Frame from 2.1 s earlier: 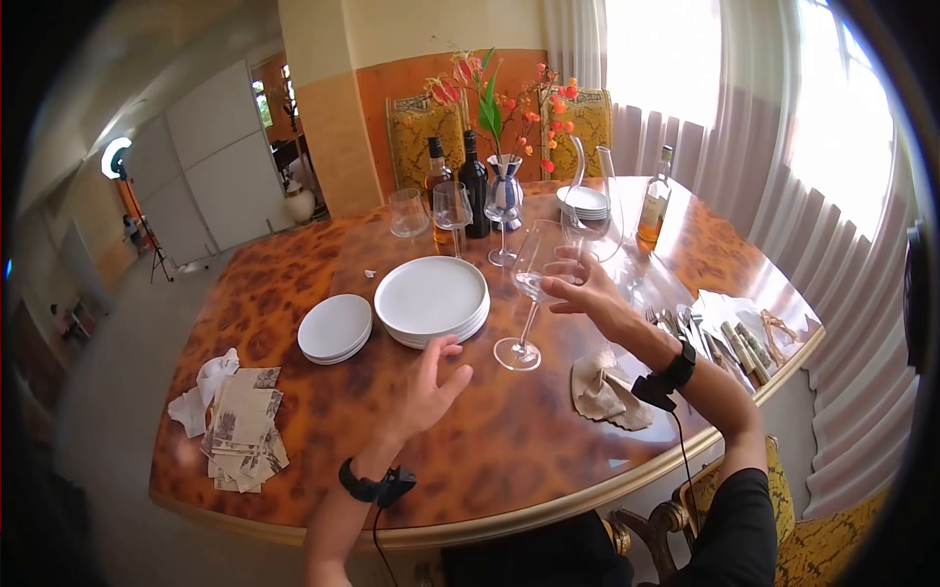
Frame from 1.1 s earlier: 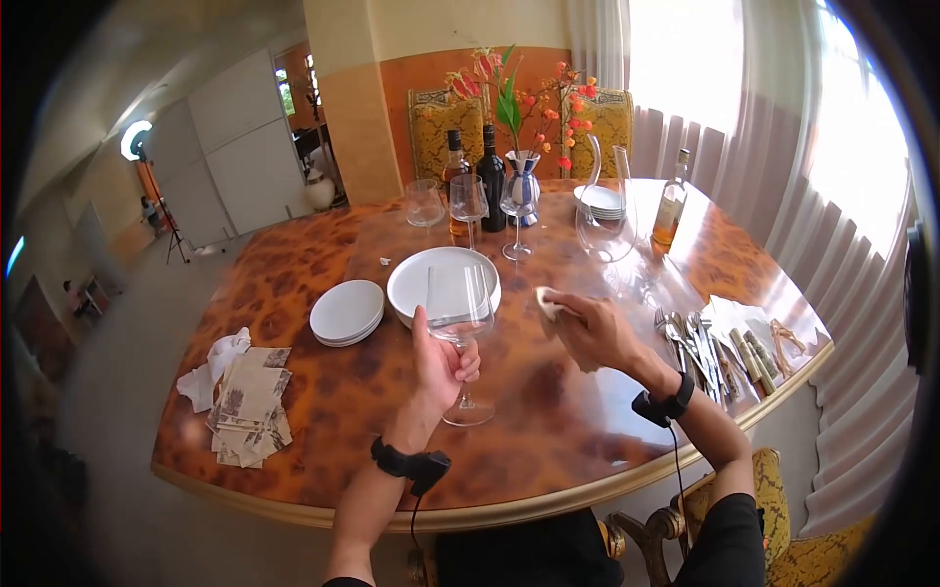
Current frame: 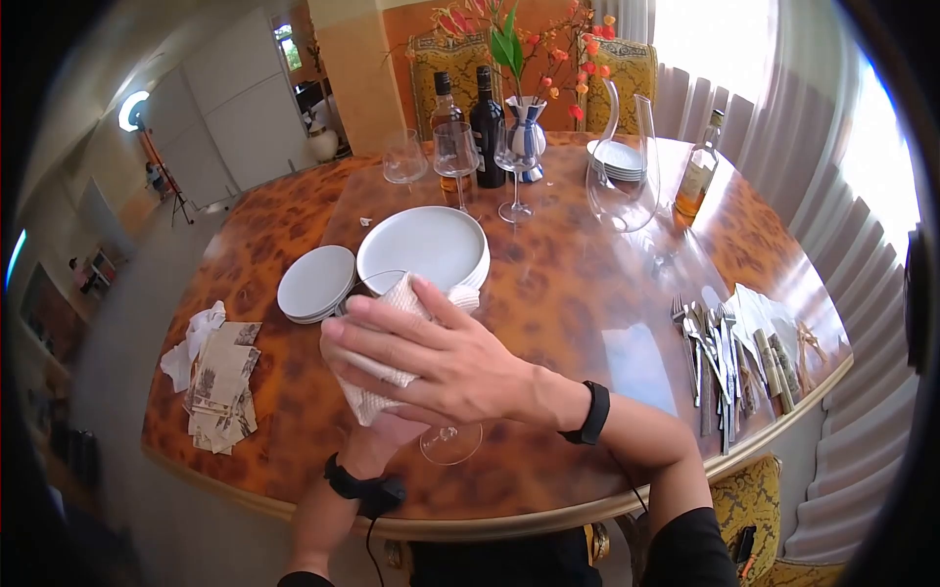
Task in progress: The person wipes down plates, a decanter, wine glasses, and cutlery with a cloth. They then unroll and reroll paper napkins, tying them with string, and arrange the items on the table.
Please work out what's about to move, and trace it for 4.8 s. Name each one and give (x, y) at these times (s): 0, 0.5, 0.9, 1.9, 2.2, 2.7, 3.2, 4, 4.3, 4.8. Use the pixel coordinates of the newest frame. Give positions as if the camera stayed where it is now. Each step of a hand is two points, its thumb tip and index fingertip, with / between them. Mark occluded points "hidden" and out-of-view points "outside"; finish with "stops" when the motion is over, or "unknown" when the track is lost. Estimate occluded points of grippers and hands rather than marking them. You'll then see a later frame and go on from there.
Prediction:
clear wine glass: (377, 343) (385, 367) (404, 334) (416, 347) (434, 375) (450, 387) (469, 415) (453, 408) (446, 407) (454, 399)
beige cloth: (389, 345) (402, 327) (403, 338) (386, 376) (456, 355) (466, 375) (508, 434) (491, 433) (488, 435) (504, 399)
right hand: (400, 406)/(343, 370) (393, 360)/(401, 273) (390, 390)/(354, 368) (406, 385)/(382, 339) (482, 347)/(496, 268) (469, 360)/(481, 326) (522, 466)/(490, 451) (492, 460)/(472, 439) (484, 463)/(469, 431) (493, 412)/(487, 389)

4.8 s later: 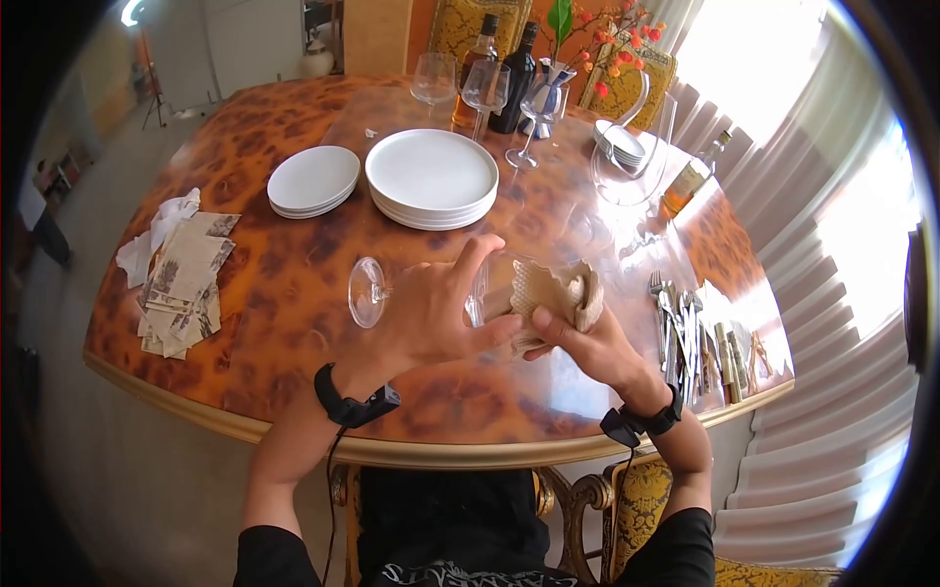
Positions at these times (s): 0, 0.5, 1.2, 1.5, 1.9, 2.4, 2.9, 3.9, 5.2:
clear wine glass: (491, 298) (493, 296) (492, 286) (489, 302) (420, 216) (371, 195) (389, 211) hidden (440, 266)
beige cloth: (554, 298) (563, 296) (555, 282) (557, 307) (490, 250) (395, 265) (517, 193) (469, 206) (481, 212)
left hand: (520, 319)/(495, 246) (521, 328)/(501, 240) (525, 327)/(496, 231) (488, 256)/(495, 259) (371, 195)/(442, 194) (311, 199)/(395, 165) (331, 196)/(408, 188) unknown
right hand: (536, 313)/(520, 295) (551, 293)/(536, 283) (547, 279)/(538, 271) (548, 328)/(537, 299) (465, 289)/(480, 188) (403, 323)/(392, 240) (524, 191)/(516, 169) (449, 264)/(453, 171) (462, 255)/(482, 160)

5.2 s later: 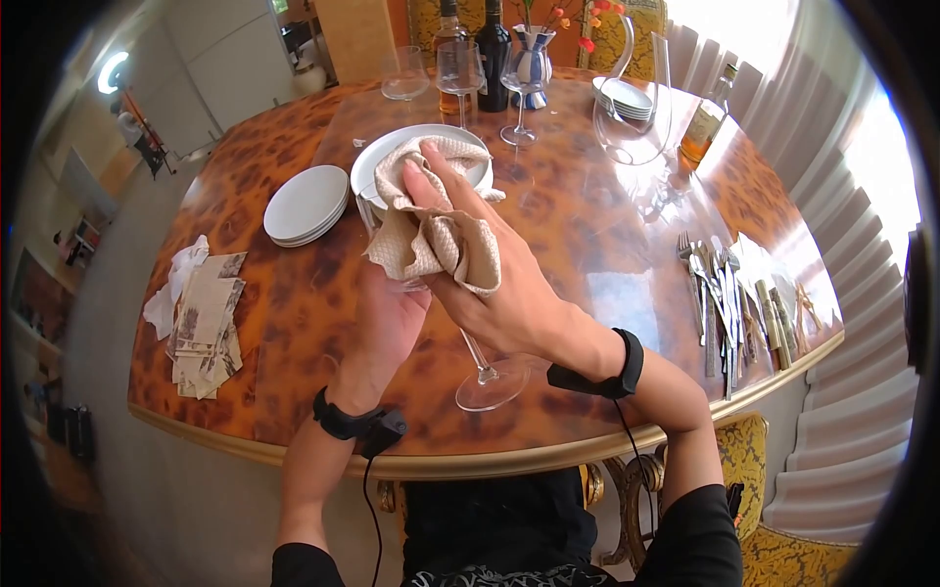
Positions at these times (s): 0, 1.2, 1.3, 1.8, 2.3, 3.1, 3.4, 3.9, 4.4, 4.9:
clear wine glass: (419, 279) (362, 236) (369, 236) (384, 247) (400, 224) (374, 255) (398, 224) (448, 168) (557, 162) (536, 171)
beige cloth: (430, 220) (373, 294) (393, 294) (410, 318) (434, 293) (424, 343) (422, 306) (441, 251) (482, 250) (476, 249)
left hand: (367, 234)/(406, 201) (292, 224)/(363, 199) (298, 224)/(372, 201) (308, 233)/(395, 197) (369, 228)/(376, 194) (291, 243)/(391, 189) (331, 220)/(393, 194) (361, 229)/(410, 214) (367, 228)/(417, 224) (376, 230)/(421, 229)
right hand: (425, 269)/(412, 163) (420, 253)/(391, 267) (414, 272)/(404, 252) (414, 299)/(395, 299) (434, 289)/(436, 269) (430, 314)/(402, 311) (419, 276)/(404, 281) (447, 228)/(439, 216) (485, 200)/(468, 180) (466, 190)/(454, 189)

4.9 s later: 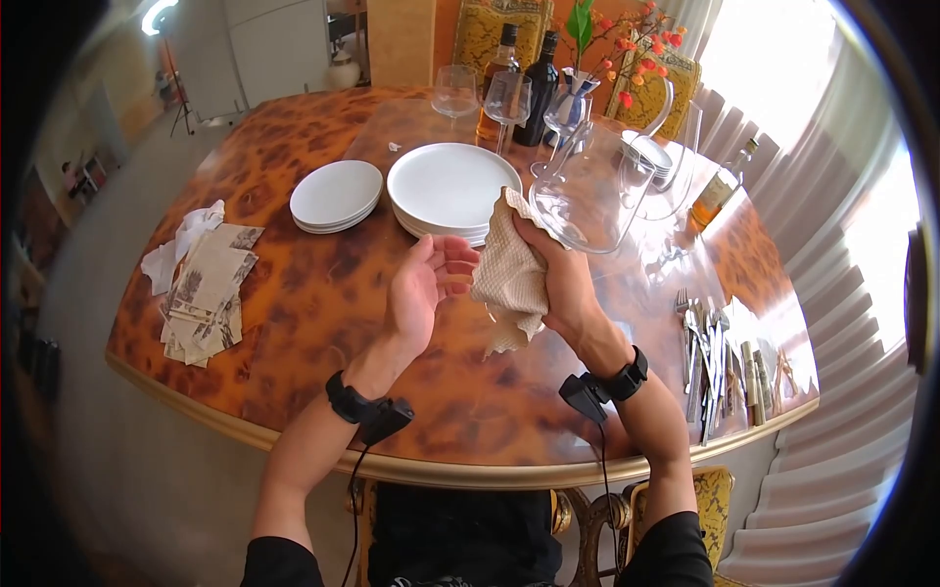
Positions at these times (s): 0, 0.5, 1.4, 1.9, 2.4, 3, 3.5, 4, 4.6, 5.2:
clear wine glass: (582, 213) (453, 252) (385, 228) (476, 255) (569, 347) (463, 238) (585, 234) (636, 309) (727, 241) (741, 249)
beige cloth: (511, 271) (489, 320) (519, 288) (583, 306) (585, 280) (541, 385) stops
left hand: (422, 235)/(462, 244) (456, 270)/(433, 209) (332, 224)/(371, 202) (491, 308)/(424, 146) (575, 376)/(630, 301) (455, 259)/(511, 268) (600, 291)/(588, 137) (665, 348)/(623, 235) (478, 321)/(480, 263) (393, 412)/(438, 439)
right hand: (518, 216)/(504, 214) (473, 288)/(476, 264) (519, 294)/(544, 257) (638, 292)/(614, 289) (606, 403)/(632, 378) (586, 430)/(581, 368) (590, 393)/(614, 316) (619, 371)/(679, 269) (730, 258)/(746, 220) (740, 242)/(756, 244)

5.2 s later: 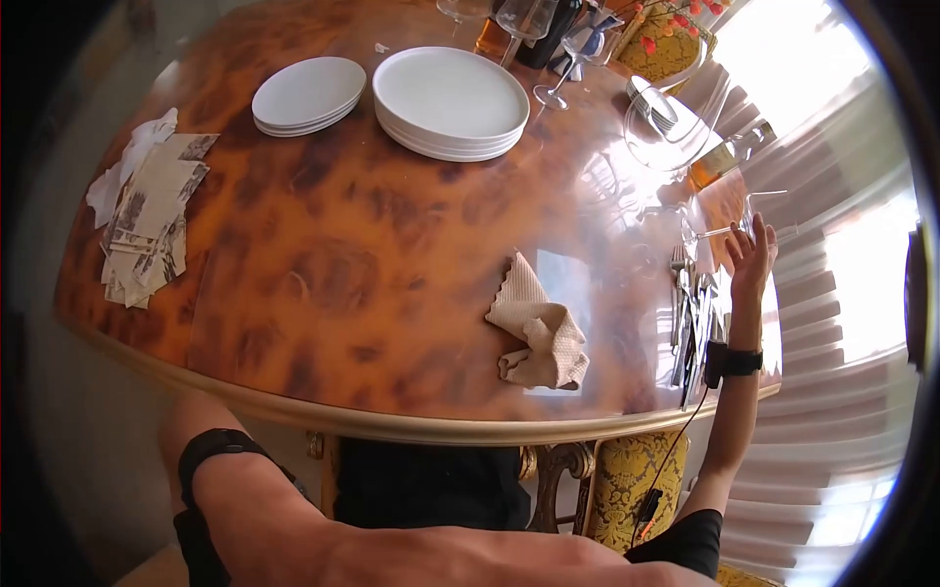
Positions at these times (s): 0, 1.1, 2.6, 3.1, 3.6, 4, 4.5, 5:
clear wine glass: (752, 225) (742, 235) (716, 125) (712, 129) (699, 130) stops
clear wine glass: (583, 47) (583, 47) (583, 47) (583, 47) (583, 47) (586, 51) (663, 114) (585, 177)
right hand: (756, 218)/(764, 224) (754, 229)/(764, 222) (702, 120)/(711, 129) (712, 129)/(710, 129) (684, 60)/(678, 61) (580, 37)/(619, 41) (692, 116)/(705, 94) (718, 225)/(659, 145)

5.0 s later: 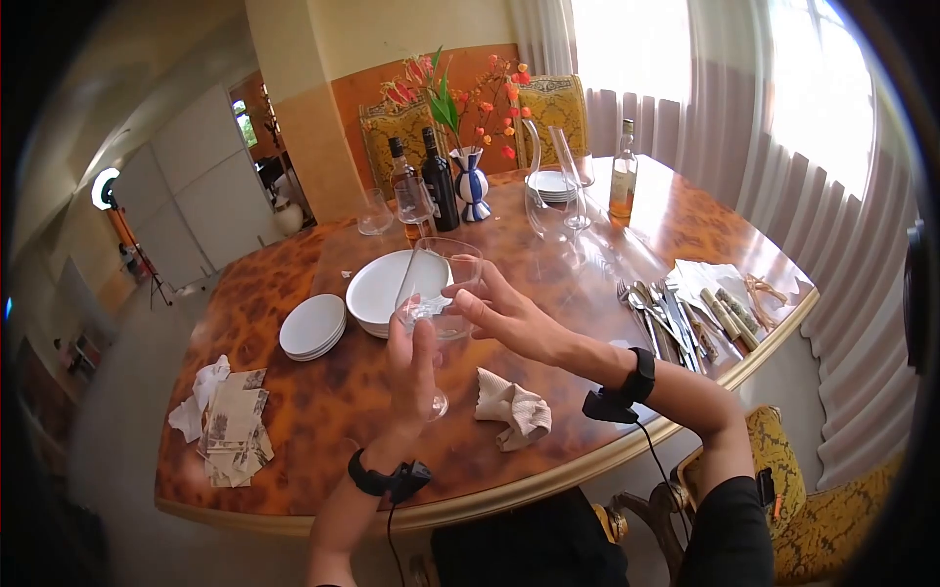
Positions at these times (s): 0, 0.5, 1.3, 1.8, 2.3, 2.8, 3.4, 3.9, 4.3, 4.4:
beige cloth: (513, 409) (507, 406) (357, 316) (351, 368) (371, 333) (361, 327) (398, 334) (463, 337) (495, 366) (504, 325)
clear wine glass: (438, 311) (406, 330) (364, 346) (369, 387) (375, 381) (381, 367) (374, 363) (434, 369) (446, 404) (449, 399)
left hand: (420, 317)/(422, 299) (361, 321)/(400, 321) (311, 352)/(368, 324) (347, 369)/(381, 358) (353, 345)/(376, 335) (347, 344)/(368, 322) (310, 339)/(368, 337) (397, 321)/(450, 353) (426, 349)/(461, 402) (423, 350)/(463, 382)
right hand: (460, 297)/(458, 268) (517, 425)/(496, 417) (365, 361)/(334, 301) (382, 393)/(365, 387) (383, 365)/(362, 323) (386, 365)/(369, 335) (406, 323)/(411, 322) (482, 341)/(485, 313) (540, 371)/(515, 363) (545, 332)/(541, 310)

